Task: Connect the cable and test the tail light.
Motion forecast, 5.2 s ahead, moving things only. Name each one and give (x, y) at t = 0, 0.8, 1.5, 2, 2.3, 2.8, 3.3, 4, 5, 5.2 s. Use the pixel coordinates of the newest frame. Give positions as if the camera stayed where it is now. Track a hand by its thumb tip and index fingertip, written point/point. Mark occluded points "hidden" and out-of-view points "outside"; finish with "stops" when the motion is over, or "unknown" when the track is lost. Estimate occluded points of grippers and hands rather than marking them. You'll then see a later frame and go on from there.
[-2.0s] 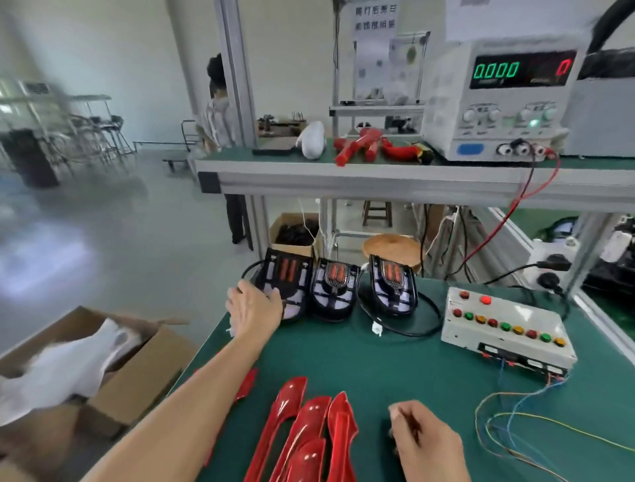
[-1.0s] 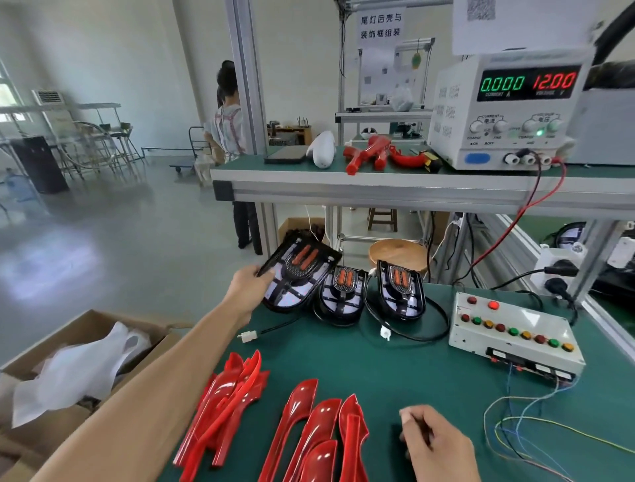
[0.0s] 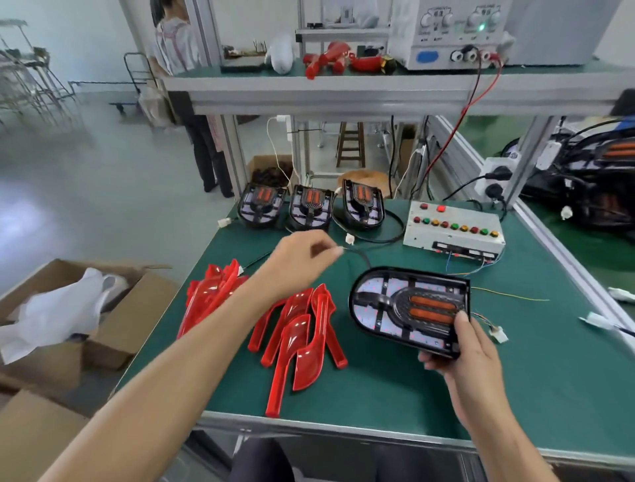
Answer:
black tail light with cable: (411, 310) (408, 338) (443, 334) stops
red plastic trim piece: (262, 325) (268, 284) (393, 306) (422, 296) (405, 297) (398, 319) (402, 321) (406, 321) (407, 314) (405, 314)
left hand: (341, 251)/(337, 258) (264, 301)/(262, 307) (420, 327)/(398, 281) (383, 287)/(375, 258) (379, 306)/(385, 286) (376, 326)/(375, 294) (382, 326)/(383, 294) (379, 323)/(383, 295) (380, 304)/(389, 294) (378, 306)/(388, 292)
right hand: (454, 315)/(434, 319) (447, 339)/(427, 345) (416, 362)/(418, 322) (473, 330)/(460, 325) (464, 296)/(452, 302) (448, 325)/(442, 311) (459, 324)/(452, 310) (455, 312)/(449, 311) (462, 318)/(448, 310) (456, 321)/(447, 310)

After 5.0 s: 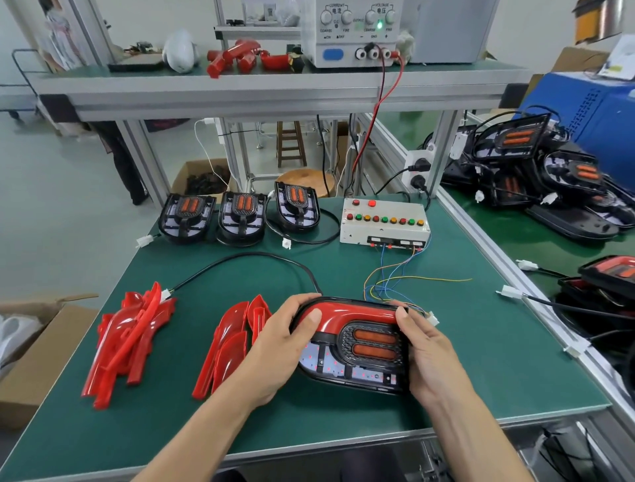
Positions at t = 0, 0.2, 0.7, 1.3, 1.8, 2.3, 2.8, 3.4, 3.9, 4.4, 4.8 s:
black tail light with cable: (352, 345) (349, 346) (347, 344) (342, 347) (322, 352) (308, 342) (311, 339) (319, 337) (323, 336) (326, 339) (321, 334)
red plastic trim piece: (347, 313) (345, 314) (344, 314) (341, 317) (323, 313) (340, 316) (344, 315) (348, 315) (354, 318) (355, 319) (349, 316)
left hand: (314, 311)/(323, 298) (312, 313)/(321, 297) (315, 314)/(321, 308) (316, 320)/(322, 314) (321, 298)/(319, 297) (323, 293)/(312, 284) (327, 293)/(316, 280) (332, 294)/(318, 279) (340, 299)/(324, 280) (339, 297)/(324, 279) (330, 292)/(317, 279)
right hand: (394, 311)/(381, 305) (388, 315)/(380, 306) (387, 312)/(378, 307) (386, 315)/(377, 310) (319, 291)/(322, 306) (329, 284)/(325, 303) (327, 279)/(321, 297) (327, 277)/(325, 297) (327, 280)/(321, 292) (327, 275)/(323, 291) (337, 290)/(326, 299)

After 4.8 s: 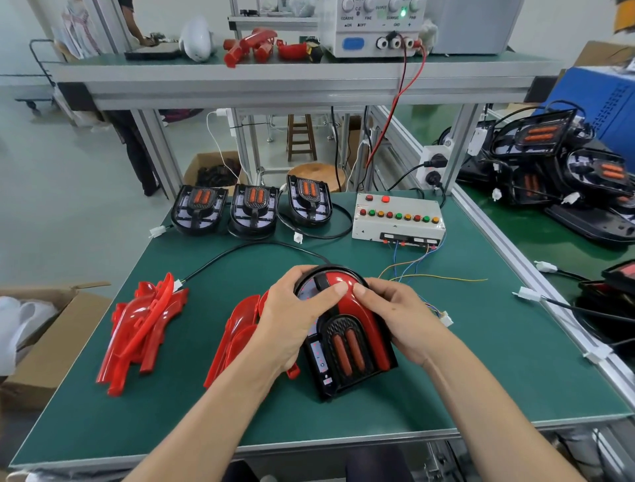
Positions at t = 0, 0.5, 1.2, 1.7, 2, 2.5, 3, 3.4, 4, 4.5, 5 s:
black tail light with cable: (346, 333) (331, 323) (338, 311) (340, 319) (344, 320) (342, 323) (366, 344) (361, 350) (356, 355) (355, 356) (357, 343)
red plastic trim piece: (363, 313) (345, 292) (348, 279) (350, 287) (354, 286) (352, 289) (367, 309) (362, 316) (357, 322) (357, 321) (363, 325)
red plastic trim piece: (149, 315) (149, 315) (149, 315) (149, 315) (149, 315) (149, 315) (149, 315) (160, 288) (165, 296) (299, 314) (322, 334)
left hand: (344, 288)/(330, 275) (314, 273)/(314, 278) (319, 270)/(313, 275) (316, 280)/(315, 282) (318, 281)/(315, 282) (311, 275)/(309, 280) (322, 282)/(325, 294) (149, 297)/(142, 305) (146, 309)/(141, 313) (292, 325)/(296, 338) (326, 349)/(340, 363)
right hand: (352, 286)/(340, 295) (368, 314)/(357, 315) (397, 303)/(376, 295) (391, 319)/(377, 301) (393, 317)/(381, 302) (396, 326)/(383, 310) (397, 347)/(399, 346) (396, 336)/(398, 330) (392, 337)/(397, 326) (388, 345)/(391, 331) (334, 390)/(340, 375)

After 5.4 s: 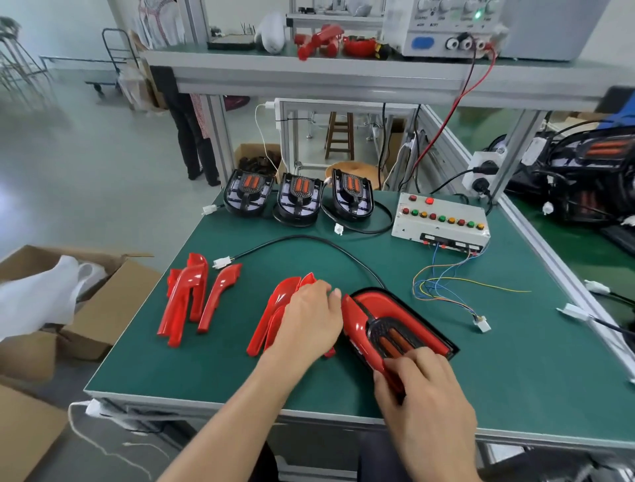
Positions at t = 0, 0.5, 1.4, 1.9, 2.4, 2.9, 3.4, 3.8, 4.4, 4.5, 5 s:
black tail light with cable: (397, 333) (402, 338) (407, 318) (399, 290) (399, 287) (396, 292) (389, 292) (396, 300) (392, 304) (386, 301) (401, 327)
red plastic trim piece: (402, 314) (407, 316) (416, 291) (411, 264) (410, 261) (408, 266) (401, 267) (411, 277) (411, 283) (407, 282) (423, 316)
red plastic trim piece: (361, 338) (366, 345) (375, 327) (365, 301) (365, 298) (364, 305) (358, 306) (367, 315) (365, 319) (361, 316) (374, 323)
left hand: (334, 286)/(330, 297) (360, 296)/(341, 315) (369, 276)/(356, 270) (341, 264)/(358, 264) (347, 264)/(359, 260) (346, 267)/(362, 265) (334, 274)/(370, 277) (352, 272)/(351, 279) (346, 270)/(353, 269) (343, 270)/(356, 268) (377, 280)/(382, 292)
right hand: (378, 377)/(388, 372) (392, 384)/(398, 360) (412, 366)/(430, 360) (399, 342)/(421, 334) (410, 344)/(417, 332) (406, 350)/(412, 336) (397, 350)/(406, 340) (394, 359)/(410, 354) (385, 362)/(399, 363) (400, 362)/(414, 371) (371, 264)/(372, 270)

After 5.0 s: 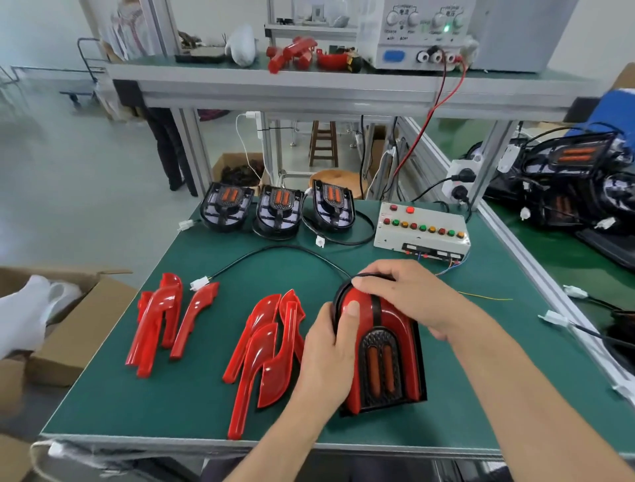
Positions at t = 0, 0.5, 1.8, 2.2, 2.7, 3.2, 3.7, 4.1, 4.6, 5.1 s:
black tail light with cable: (381, 350) (387, 347) (401, 334) (401, 336) (397, 333) (401, 347) (412, 346) (424, 361) (401, 383) (371, 370)
red plastic trim piece: (404, 336) (410, 335) (428, 327) (428, 328) (426, 336) (428, 346) (440, 346) (451, 361) (432, 386) (398, 377)
red plastic trim piece: (355, 343) (363, 342) (378, 323) (377, 322) (372, 321) (376, 333) (388, 329) (398, 345) (375, 366) (355, 349)
left hand: (355, 300)/(363, 310) (363, 297)/(367, 315) (374, 365)/(369, 341) (371, 356)/(372, 344) (368, 349)/(372, 341) (361, 319)/(376, 350) (375, 365)/(381, 341) (391, 382)/(392, 350) (238, 266)/(240, 252) (230, 258)/(235, 252)
right hand: (350, 282)/(351, 287) (364, 289)/(361, 289) (389, 274)/(382, 283) (387, 267)/(380, 278) (383, 291)/(385, 273) (390, 303)/(387, 286) (399, 312)/(397, 282) (410, 329)/(406, 294) (396, 346)/(400, 322) (382, 321)/(391, 322)

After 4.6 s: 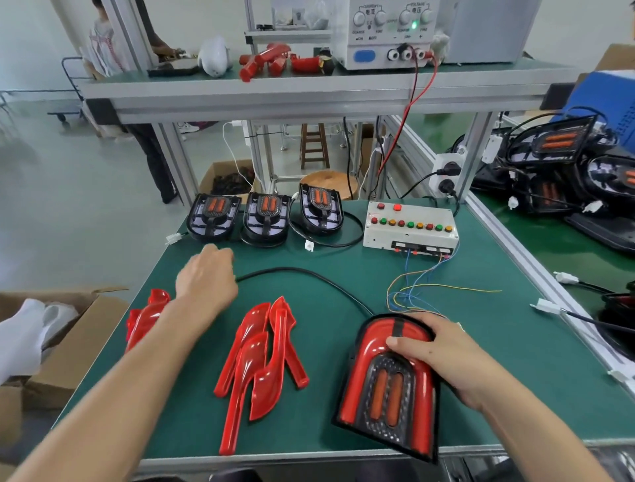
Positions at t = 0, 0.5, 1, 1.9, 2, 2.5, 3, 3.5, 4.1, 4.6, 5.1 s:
black tail light with cable: (390, 386) (359, 376) (370, 371) stops
red plastic trim piece: (424, 386) (390, 378) (393, 372) stops
red plastic trim piece: (359, 372) (339, 355) (364, 340) stops
white test connector with colored wires: (465, 325) (465, 325) (465, 325) (465, 325) (465, 325) (484, 283) (477, 280) (481, 259) (477, 272) (472, 276) (482, 274)
left hand: (225, 277)/(226, 262) (218, 269)/(223, 262) (308, 194)/(325, 196) (468, 278)/(461, 294) (489, 300)/(465, 310) (455, 292)/(463, 293) (471, 288)/(461, 295) (466, 266)/(463, 276) (460, 279)/(462, 289) (450, 289)/(464, 291) (462, 289)/(469, 282)
right hand: (386, 347)/(390, 322) (371, 322)/(382, 323) (435, 252)/(440, 221) (591, 226)/(557, 220) (604, 234)/(572, 228) (542, 298)/(524, 303) (517, 305)/(499, 290) (492, 293)/(506, 313) (488, 296)/(494, 314) (482, 298)/(481, 315) (490, 298)/(483, 317)

